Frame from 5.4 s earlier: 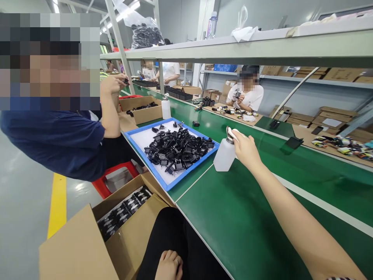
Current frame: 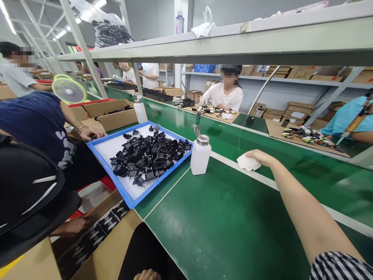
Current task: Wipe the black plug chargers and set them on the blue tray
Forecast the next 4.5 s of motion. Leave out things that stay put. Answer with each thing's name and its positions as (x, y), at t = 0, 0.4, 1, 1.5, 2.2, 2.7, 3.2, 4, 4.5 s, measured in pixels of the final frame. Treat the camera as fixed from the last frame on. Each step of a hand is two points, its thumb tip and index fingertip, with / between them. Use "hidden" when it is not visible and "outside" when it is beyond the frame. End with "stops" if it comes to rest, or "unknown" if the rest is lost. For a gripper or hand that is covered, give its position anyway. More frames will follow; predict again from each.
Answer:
white wiping cloth: (248, 163) (249, 164) (194, 230) (200, 190) (191, 199) (182, 204) (206, 191) (201, 192) (198, 193)
black charger body: hidden hidden (196, 202) (184, 209) (181, 211) (178, 214) (189, 209) (186, 211) (181, 213)
black pronged plug cap: hidden hidden hidden hidden hidden hidden hidden (133, 180) (184, 208)
right hand: (245, 156)/(240, 157) (248, 157)/(242, 157) (196, 217)/(184, 223) (203, 181)/(197, 178) (200, 205)/(184, 204) (192, 210)/(174, 209) (204, 181)/(202, 177) (134, 182)/(135, 179) (188, 203)/(184, 203)

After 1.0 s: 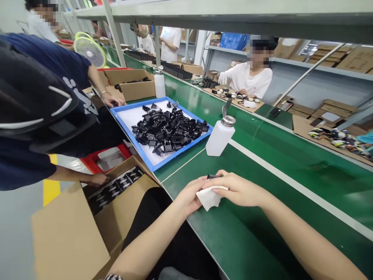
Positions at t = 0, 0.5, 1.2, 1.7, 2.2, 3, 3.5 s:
white wiping cloth: (210, 198) (216, 168) (205, 175) (197, 176) (221, 170) (216, 170) (212, 171)
black charger body: (212, 177) (198, 181) (194, 182) (191, 185) (202, 182) (200, 183) (196, 184)
black pronged plug cap: hidden hidden hidden hidden hidden (154, 147) (199, 180)
left hand: (211, 178)/(213, 178) (206, 188)/(200, 176) (199, 186)/(196, 180) (199, 186)/(196, 182) (200, 190)/(199, 179) (202, 191)/(200, 178) (199, 189)/(197, 174)
right hand: (214, 188)/(202, 190) (222, 160)/(215, 157) (213, 181)/(198, 177) (207, 183)/(190, 179) (221, 161)/(218, 158) (156, 149)/(155, 147) (204, 176)/(199, 176)

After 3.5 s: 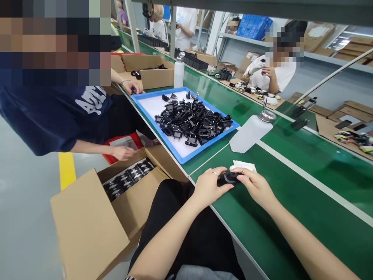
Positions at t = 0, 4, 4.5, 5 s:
left hand: (232, 185)/(229, 170) (243, 197)/(236, 173) (244, 195)/(236, 172) (239, 188)/(235, 169)

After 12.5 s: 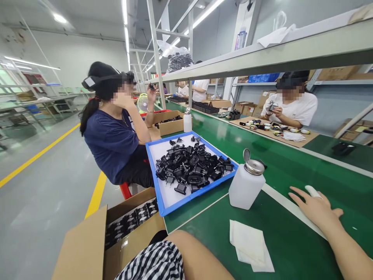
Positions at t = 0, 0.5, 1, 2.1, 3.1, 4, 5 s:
white wiping cloth: (251, 245) (251, 245) (251, 245) (244, 226) outside stops
black charger body: hidden (273, 173) (309, 192) (217, 239) (220, 239) (219, 236) (231, 235)
black pronged plug cap: hidden hidden hidden hidden (179, 188) (224, 238) (223, 237)

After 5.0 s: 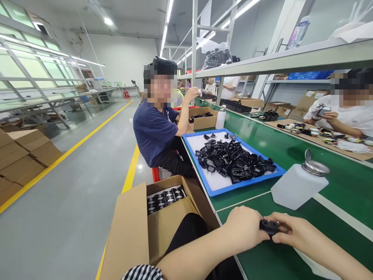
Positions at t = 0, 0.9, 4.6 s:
left hand: (272, 237)/(262, 229) (268, 234)/(263, 221) (260, 237)/(258, 218)

